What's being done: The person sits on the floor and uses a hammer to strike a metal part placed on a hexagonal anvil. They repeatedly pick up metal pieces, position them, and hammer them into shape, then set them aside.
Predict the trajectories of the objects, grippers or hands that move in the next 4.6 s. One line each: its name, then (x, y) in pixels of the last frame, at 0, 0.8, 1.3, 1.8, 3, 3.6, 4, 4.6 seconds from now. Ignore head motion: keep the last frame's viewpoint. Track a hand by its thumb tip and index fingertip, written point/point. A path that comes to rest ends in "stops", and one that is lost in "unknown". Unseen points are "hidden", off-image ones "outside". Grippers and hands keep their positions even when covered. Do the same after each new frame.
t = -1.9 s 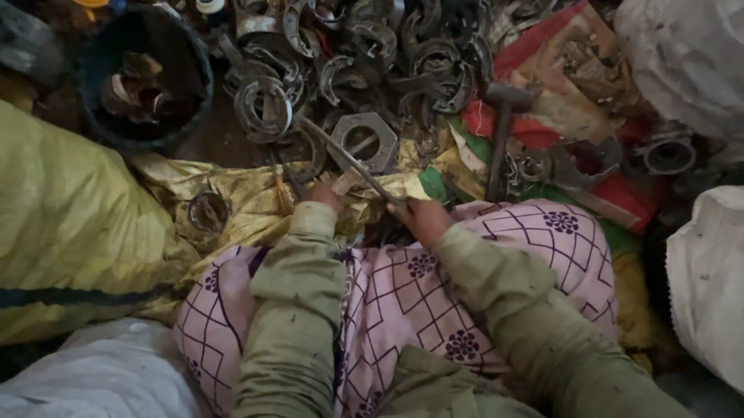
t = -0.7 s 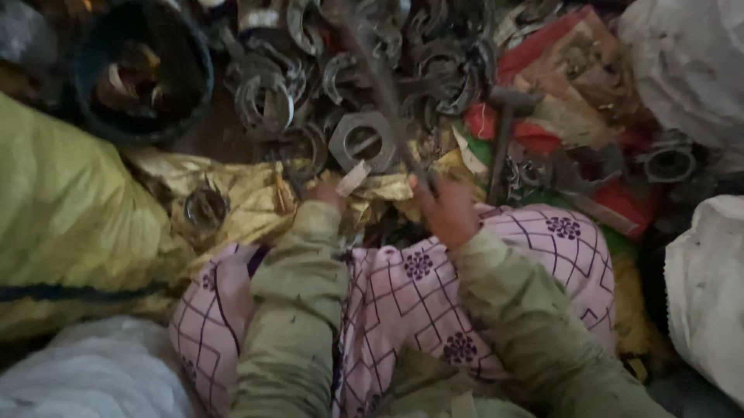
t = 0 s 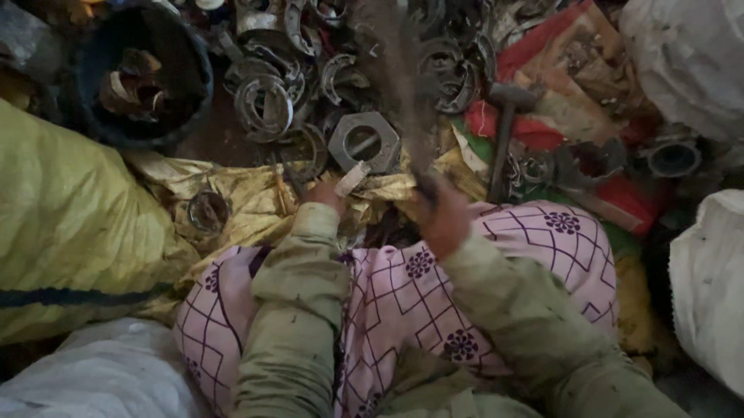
long machete-like blade: (407, 110) (373, 119) (350, 153) (367, 159) (364, 152) (396, 108) (369, 157) (416, 140)
curved brake shoe with pale lining: (352, 178) (349, 177) (346, 181) (344, 181) (363, 178) (359, 176) (356, 177) (280, 137)
left hand: (347, 196)/(333, 193) (343, 198)/(330, 194) (347, 198)/(330, 194) (345, 194)/(329, 193) (342, 189)/(338, 189) (348, 194)/(338, 188) (350, 184)/(339, 176) (283, 143)/(235, 129)
right hand: (415, 196)/(421, 187) (400, 186)/(415, 198) (389, 196)/(406, 203) (388, 195)/(407, 207) (403, 203)/(428, 213) (430, 194)/(443, 208) (400, 205)/(412, 205) (406, 190)/(407, 197)

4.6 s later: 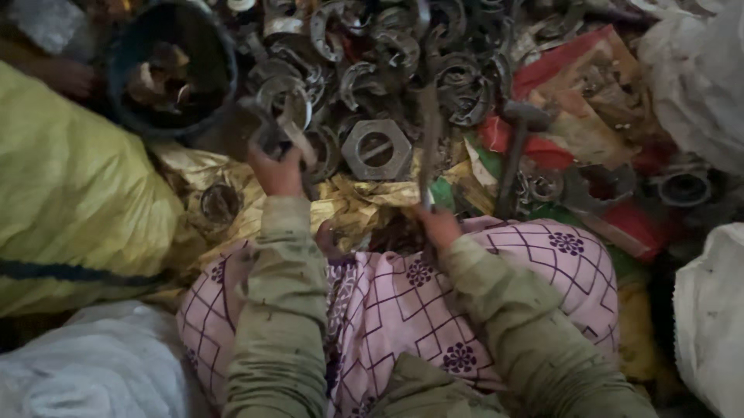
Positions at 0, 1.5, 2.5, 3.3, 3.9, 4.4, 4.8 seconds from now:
long machete-like blade: (428, 151) (373, 201) (405, 212) (412, 205) (419, 201) (392, 224) (392, 224)
curved brake shoe with pale lining: (295, 137) hidden (329, 133) stops
dark gray curved brake shoe: hidden (347, 70) (371, 183) (357, 172) (361, 160) (386, 174) (389, 174)
left hand: (297, 144)/(253, 127) (361, 92)/(343, 69) (342, 152)/(348, 155) (371, 169)/(358, 166) (372, 159)/(365, 147) (399, 170)/(394, 162) (401, 168)/(394, 165)
right hand: (414, 199)/(415, 206) (310, 236)/(302, 242) (393, 215)/(387, 227) (401, 217)/(394, 230) (399, 227)/(394, 227) (412, 126)/(430, 98) (397, 74)/(417, 54)

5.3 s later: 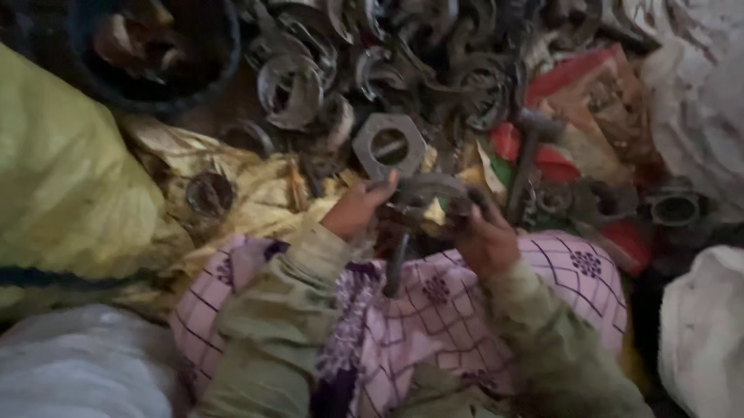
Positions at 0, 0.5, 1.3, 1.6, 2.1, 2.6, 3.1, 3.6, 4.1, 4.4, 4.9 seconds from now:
dark gray curved brake shoe: (425, 190) (389, 193) (384, 200) (385, 199) (384, 201) (401, 213) (404, 213) (401, 216) (384, 204) stops
left hand: (392, 176)/(405, 182) (368, 209)/(366, 187) (353, 190)/(355, 200) (351, 188)/(352, 201) (362, 212)/(367, 195) (369, 241)/(374, 209) (368, 242)/(371, 206) (374, 232)/(372, 201) (349, 189)/(346, 208) stops
right hand: (478, 206)/(470, 184) (422, 203)/(413, 189) (419, 204)/(405, 205) (423, 202)/(406, 208) (419, 206)/(404, 194) (425, 205)/(415, 178) (427, 205)/(418, 179) (428, 205)/(415, 182) (413, 209)/(398, 220) (412, 214)/(399, 220) (419, 207)/(402, 220)

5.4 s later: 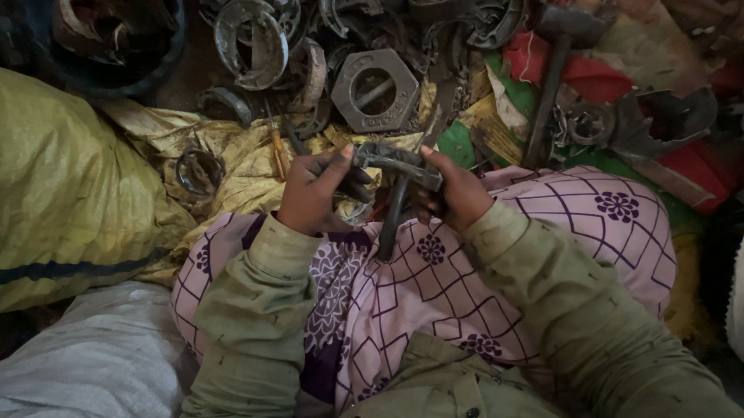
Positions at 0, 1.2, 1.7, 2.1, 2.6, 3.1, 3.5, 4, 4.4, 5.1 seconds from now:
dark gray curved brake shoe: (398, 161) (399, 159) (398, 159) (405, 163) (403, 159) (400, 159) (401, 156) (371, 162) (397, 167) (392, 182)
left hand: (347, 152)/(361, 174) (359, 159)/(357, 142) (355, 171)/(356, 140) (357, 175)/(361, 143) (356, 177)/(358, 146) (358, 174)/(356, 149) (358, 170)/(356, 147) (341, 155)/(348, 144) (359, 168)/(369, 169) (364, 200)/(374, 163)
right hand: (428, 148)/(421, 180) (429, 149)/(422, 179) (430, 150)/(422, 176) (432, 147)/(426, 181) (434, 147)/(425, 174) (436, 149)/(422, 168) (439, 151)/(421, 162) (429, 163)/(425, 142) (404, 186)/(405, 148) (398, 200)/(396, 162)

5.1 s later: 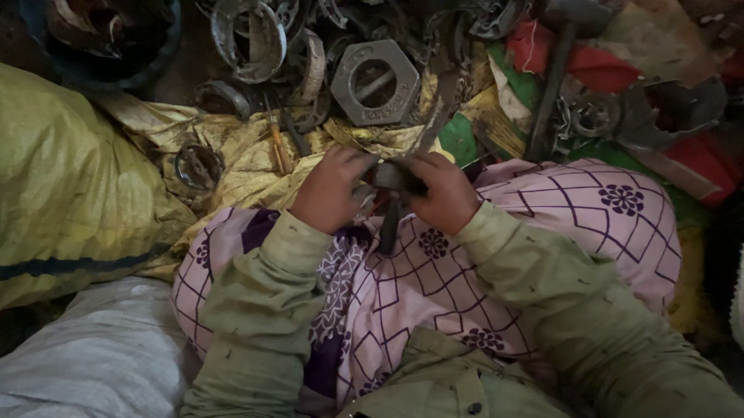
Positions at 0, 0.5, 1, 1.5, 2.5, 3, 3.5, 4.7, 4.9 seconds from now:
long machete-like blade: (418, 151) (418, 151) (425, 149) (452, 131) (407, 96) (405, 92) (450, 54) (409, 47) outside
dark gray curved brake shoe: (393, 176) (366, 91) (374, 95) (381, 93) (395, 83) (382, 88) (389, 83) stops
left hand: (365, 194)/(375, 157) (350, 128)/(338, 101) (361, 124)/(351, 98) (373, 121)/(360, 97) (377, 107)/(369, 84) (374, 111)/(363, 87) (375, 109)/(367, 83) (369, 109)/(366, 86) (379, 114)/(368, 89)
right hand: (399, 194)/(397, 156) (420, 145)/(415, 145) (406, 173)/(397, 169) (475, 188)/(458, 135) (435, 167)/(448, 140) (431, 145)/(448, 137) (444, 137)/(455, 137) (447, 144)/(461, 150) (520, 138)/(515, 141)

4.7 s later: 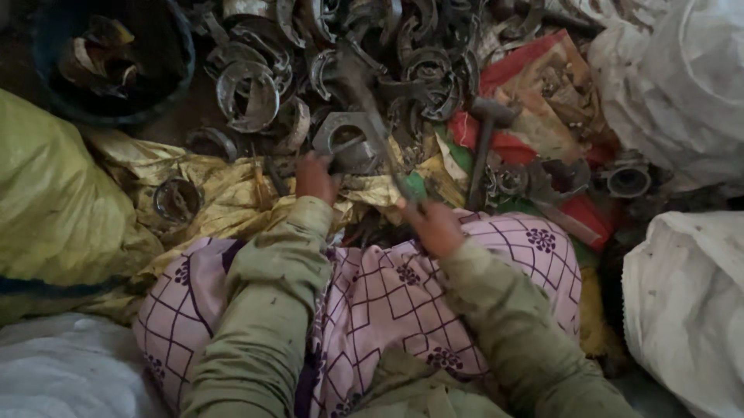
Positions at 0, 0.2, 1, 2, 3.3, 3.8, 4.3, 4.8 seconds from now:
long machete-like blade: (374, 122) (528, 93) (387, 126) (373, 151) (360, 148) (389, 130) (536, 142) (617, 149)
right hand: (401, 204)/(412, 210) (460, 196)/(456, 200) (401, 201)/(410, 203) (400, 204)/(408, 214) (384, 203)/(396, 212) (398, 197)/(408, 201) (449, 184)/(447, 181) (488, 197)/(471, 194)

